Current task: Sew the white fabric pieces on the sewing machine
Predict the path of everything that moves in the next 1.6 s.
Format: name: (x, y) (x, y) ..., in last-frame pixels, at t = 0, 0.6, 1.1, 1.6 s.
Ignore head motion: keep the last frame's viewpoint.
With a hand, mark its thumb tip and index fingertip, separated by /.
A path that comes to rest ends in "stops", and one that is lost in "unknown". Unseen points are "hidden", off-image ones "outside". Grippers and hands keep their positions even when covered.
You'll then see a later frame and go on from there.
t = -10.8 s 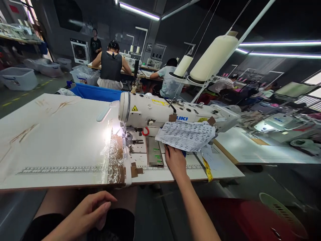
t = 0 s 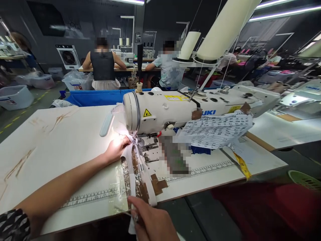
white fabric piece: (131, 177) (134, 194) (132, 168) (132, 166)
metal tweezers with brown grip: (128, 214) (141, 176) (141, 160) (140, 156)
right hand: (133, 215)/(124, 198) (148, 185)/(141, 175) (144, 160)/(139, 155) (144, 159)/(139, 154)

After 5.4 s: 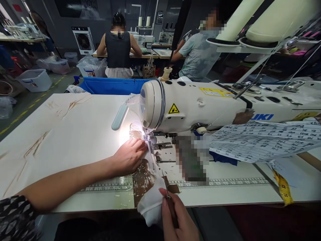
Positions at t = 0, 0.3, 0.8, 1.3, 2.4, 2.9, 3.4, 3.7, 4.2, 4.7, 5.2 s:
white fabric piece: (152, 196) (151, 194) (148, 186) (147, 180) (138, 179) (132, 184) (142, 165) (140, 161) stops
metal tweezers with brown grip: (169, 197) (167, 192) (163, 181) (159, 171) (148, 165) (139, 176) (157, 162) (152, 155) stops
left hand: (140, 156)/(147, 150) (138, 152)/(146, 152) (136, 151)/(146, 148) (136, 149)/(145, 145) (141, 148)/(144, 146) (143, 142)/(142, 145) unknown
right hand: (166, 198)/(160, 191) (163, 193)/(158, 184) (160, 181)/(154, 174) (157, 173)/(152, 167) (146, 167)/(138, 161) (143, 182)/(134, 171) (159, 169)/(157, 161) (158, 164)/(152, 157) (159, 163)/(152, 157) (157, 162)/(152, 155) (156, 162)/(152, 154)

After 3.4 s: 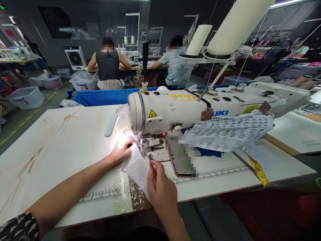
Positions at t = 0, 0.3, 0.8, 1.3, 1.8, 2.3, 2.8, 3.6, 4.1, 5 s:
white fabric piece: (137, 167) (135, 164) (135, 163) (135, 163) (135, 163) (135, 163) (136, 165) (143, 186) (142, 186) (144, 181)
metal tweezers with brown grip: (150, 163) (145, 157) (145, 157) (145, 156) (145, 155) (146, 154) (145, 155) (155, 189) (154, 187) (151, 177)
right hand: (152, 168)/(150, 162) (151, 164)/(145, 159) (151, 163)/(146, 159) (150, 163)/(145, 157) (149, 163)/(145, 156) (150, 163)/(146, 156) (150, 163)/(146, 156) (157, 196)/(153, 189) (158, 194)/(154, 186) (156, 182)/(151, 179)

